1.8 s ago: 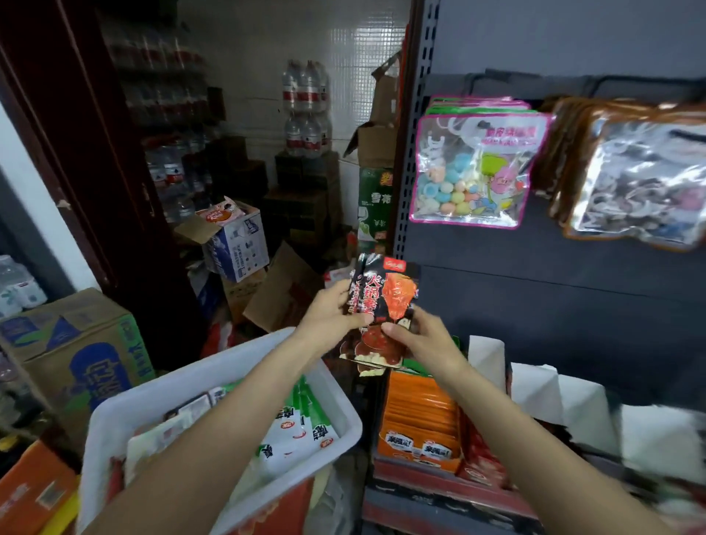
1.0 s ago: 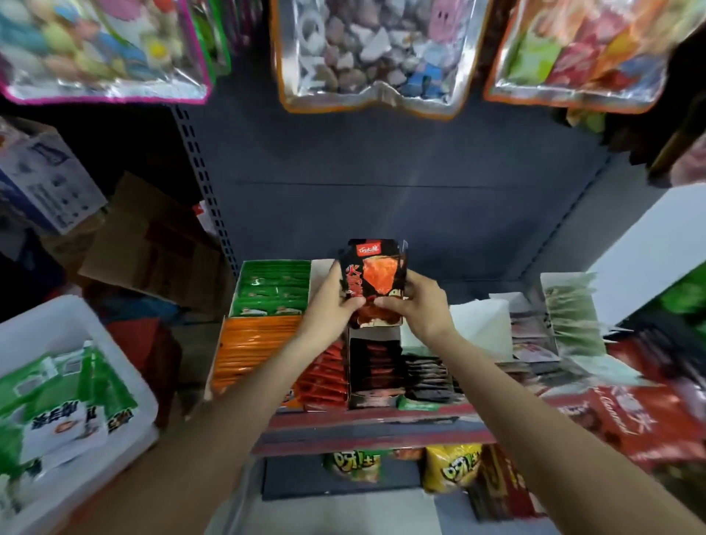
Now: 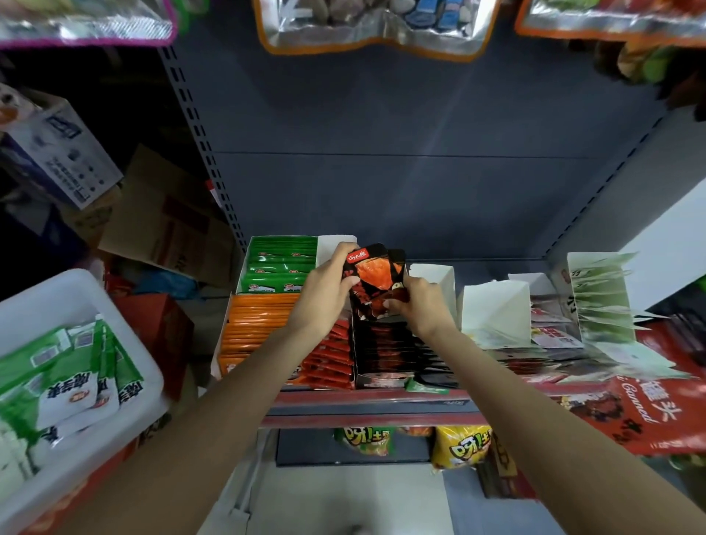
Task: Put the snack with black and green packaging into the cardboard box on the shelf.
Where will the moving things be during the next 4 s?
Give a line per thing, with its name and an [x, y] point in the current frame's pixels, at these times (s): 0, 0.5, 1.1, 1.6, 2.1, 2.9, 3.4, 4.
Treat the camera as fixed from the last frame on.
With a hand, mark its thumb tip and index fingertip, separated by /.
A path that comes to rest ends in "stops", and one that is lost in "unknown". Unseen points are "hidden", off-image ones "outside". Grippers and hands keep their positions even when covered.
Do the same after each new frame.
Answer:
bunch of black and red snack packets: [375, 281] [382, 287] [383, 319] [383, 319] hidden hidden hidden hidden
green and white konjac snack packets: [64, 381] [64, 381] [64, 381] [64, 381] [64, 381] outside outside outside
left hand: [356, 274]/[356, 246] [349, 281]/[370, 256] [365, 309]/[373, 291] [102, 328]/[115, 329] outside outside/[1, 350] outside outside
right hand: [387, 298]/[395, 287] [389, 297]/[402, 287] [405, 314]/[395, 293] [164, 332]/[147, 322] [60, 441]/[71, 359] [45, 362]/[9, 348] outside outside

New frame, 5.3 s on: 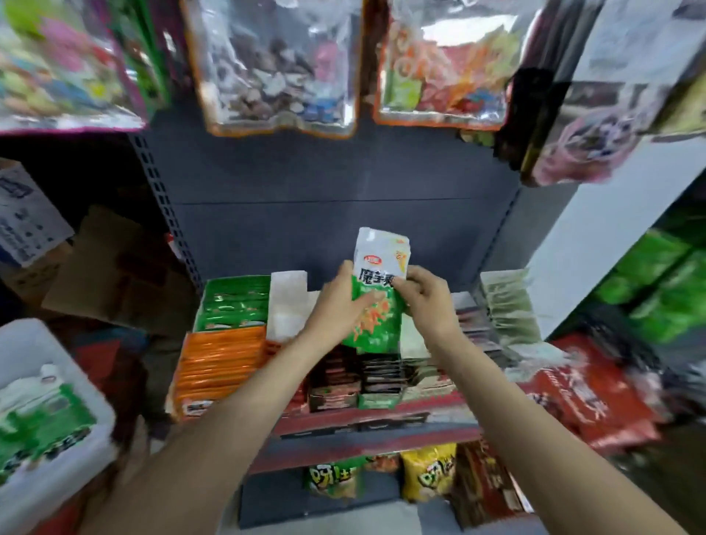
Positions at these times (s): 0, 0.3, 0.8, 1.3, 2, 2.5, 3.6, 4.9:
green and white konjac snack packets: [377, 292] [383, 291] [384, 304] [377, 338] hidden hidden hidden hidden
green and white konjac snack packets: [42, 428] [42, 428] [42, 428] [42, 428] [42, 428] [42, 428] [1, 408] [379, 318]
left hand: [380, 292]/[361, 274] [389, 296]/[369, 278] [390, 312]/[369, 293] [367, 336]/[365, 328] [210, 309]/[216, 309] outside outside [370, 307]/[368, 300]
right hand: [392, 282]/[387, 281] [399, 289]/[393, 281] [396, 302]/[397, 298] [391, 328]/[389, 326] [247, 310]/[230, 305] outside/[29, 391] outside [382, 315]/[385, 306]

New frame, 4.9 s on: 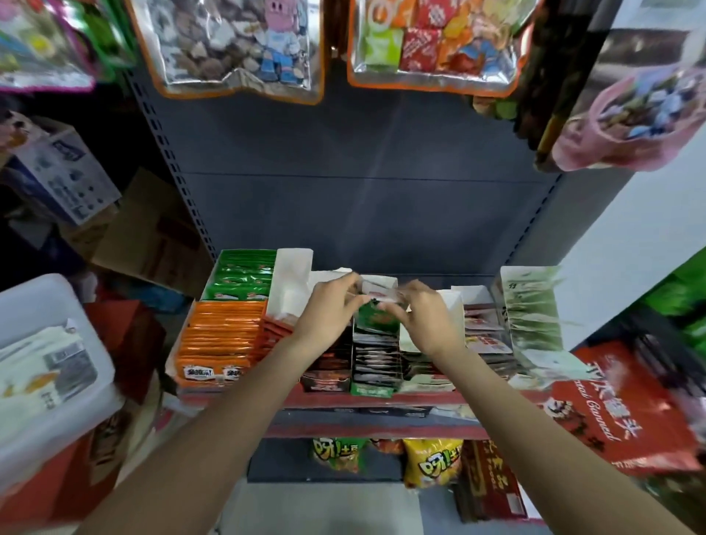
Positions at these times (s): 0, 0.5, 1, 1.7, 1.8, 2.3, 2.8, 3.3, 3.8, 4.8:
green and white konjac snack packets: [378, 307] [373, 327] hidden hidden hidden hidden hidden hidden hidden hidden
pale green enoki mushroom packet: [50, 370] [50, 370] [50, 370] [50, 370] [50, 370] [34, 391] outside outside outside [356, 303]
pale green enoki mushroom packet: outside outside outside outside outside outside outside outside outside [310, 272]
left hand: [367, 295]/[367, 287] [352, 307]/[357, 303] [55, 354]/[64, 352] outside outside outside outside outside outside [312, 284]/[320, 276]
right hand: [380, 303]/[387, 294] [377, 316]/[372, 303] [103, 347]/[96, 327] outside outside outside outside outside outside [364, 310]/[366, 296]

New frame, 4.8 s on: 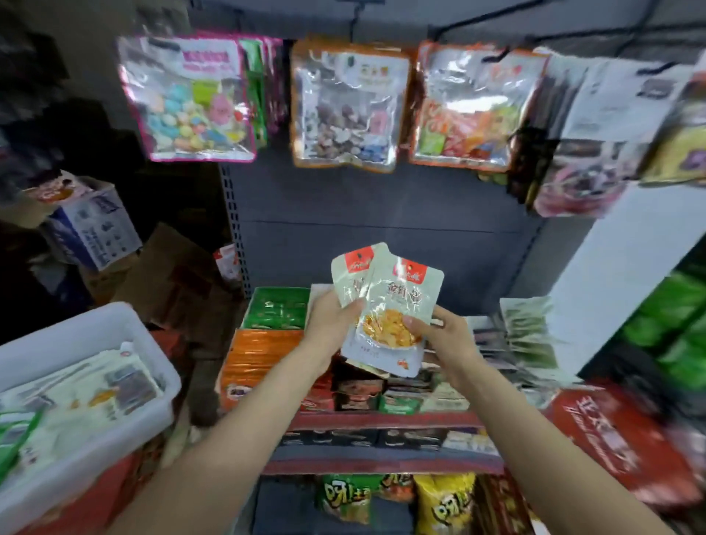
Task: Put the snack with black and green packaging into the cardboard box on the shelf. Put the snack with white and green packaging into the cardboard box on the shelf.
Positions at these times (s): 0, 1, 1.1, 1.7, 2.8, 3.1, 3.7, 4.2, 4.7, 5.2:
pale green enoki mushroom packet: [395, 314] [447, 326] [445, 339] [451, 364] hidden hidden hidden hidden hidden hidden
pale green enoki mushroom packet: [362, 289] [383, 286] [383, 286] [379, 284] [333, 290] [321, 302] [404, 296] [454, 334] [452, 353] hidden
single black and red snack packet: hidden [393, 309] [392, 310] [391, 311] [378, 304] [359, 329] hidden hidden hidden hidden
left hand: [363, 299]/[368, 292] [381, 291]/[386, 313] [380, 293]/[386, 313] [378, 291]/[372, 291] [319, 284]/[309, 276] [303, 294]/[296, 284] [386, 291]/[387, 280] [426, 334]/[431, 329] [393, 313]/[399, 313] [57, 385]/[63, 391]
right hand: [403, 318]/[403, 309] [465, 326]/[457, 318] [461, 340]/[454, 333] [467, 342]/[452, 343] [396, 297]/[393, 297] [378, 319]/[368, 320] [415, 303]/[413, 294] [469, 333]/[468, 334] [428, 314]/[419, 303] [127, 367]/[128, 351]

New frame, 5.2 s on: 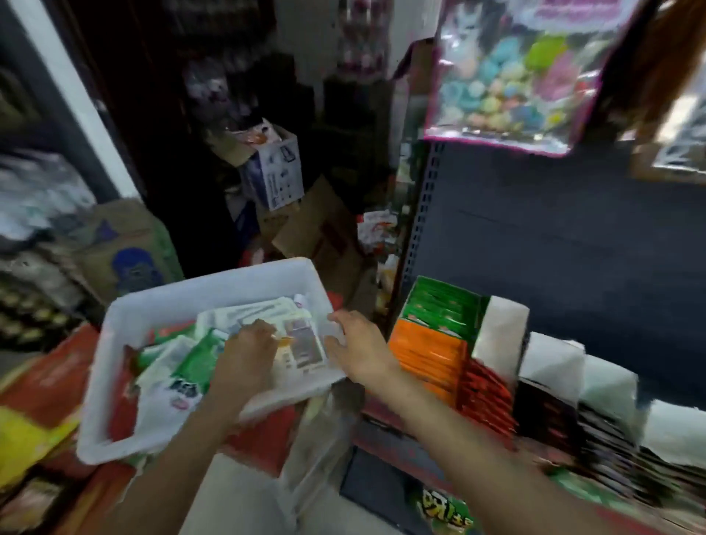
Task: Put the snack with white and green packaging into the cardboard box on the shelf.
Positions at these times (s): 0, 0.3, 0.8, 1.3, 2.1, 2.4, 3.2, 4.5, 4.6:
bunch of pale green enoki mushroom packets: [292, 342] [292, 342] [278, 333] [300, 325] [308, 285] [398, 288] [652, 410] [653, 365] [665, 376]
single green and white konjac snack packet: [188, 381] [188, 381] [202, 366] [208, 368] stops
left hand: [271, 331]/[270, 335] [219, 367]/[211, 331] [220, 357]/[205, 333] [250, 312]/[238, 305] [295, 269]/[285, 261] [368, 269]/[368, 262] [594, 347]/[608, 338] [588, 344]/[588, 336] [586, 346]/[585, 335]
right hand: [327, 337]/[327, 320] [260, 340]/[291, 318] [273, 329]/[284, 312] [296, 297]/[289, 308] [320, 275]/[322, 267] [416, 312]/[429, 285] [686, 387]/[654, 367] [682, 397]/[692, 396] outside

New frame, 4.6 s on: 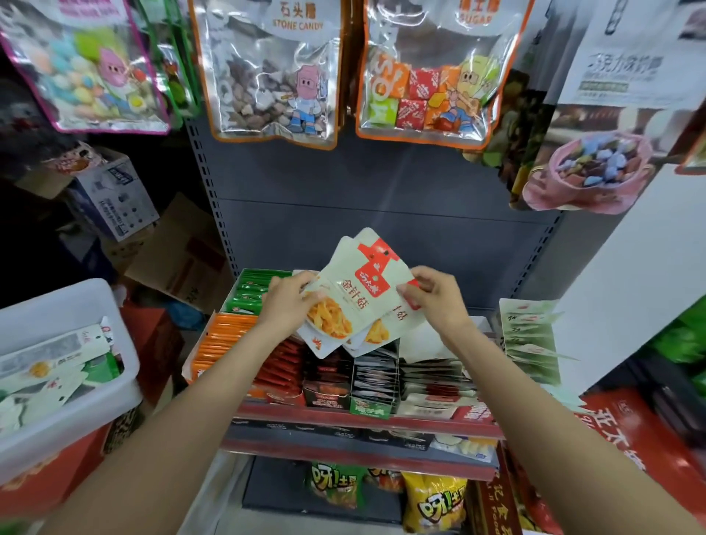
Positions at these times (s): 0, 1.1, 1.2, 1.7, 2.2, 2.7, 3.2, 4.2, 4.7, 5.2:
bunch of pale green enoki mushroom packets: [355, 296] [427, 308] [444, 302] [453, 295] [442, 329] [438, 344] [422, 337] hidden hidden hidden
pale green enoki mushroom packet: [50, 357] [50, 357] [50, 357] [50, 357] [50, 357] [50, 357] [50, 357] [50, 357] [63, 362] [72, 370]
left hand: [321, 290]/[323, 282] [399, 303]/[397, 291] [416, 299]/[414, 287] [428, 299]/[421, 289] [409, 320]/[404, 310] [411, 331]/[419, 326] [295, 305]/[302, 296] outside outside outside
right hand: [402, 288]/[395, 285] [463, 264]/[429, 271] [481, 264]/[445, 267] [454, 306]/[460, 288] [447, 336]/[445, 321] [453, 336]/[443, 336] [326, 317]/[318, 303] [26, 423]/[47, 354] [36, 374]/[46, 352] [50, 374]/[47, 364]

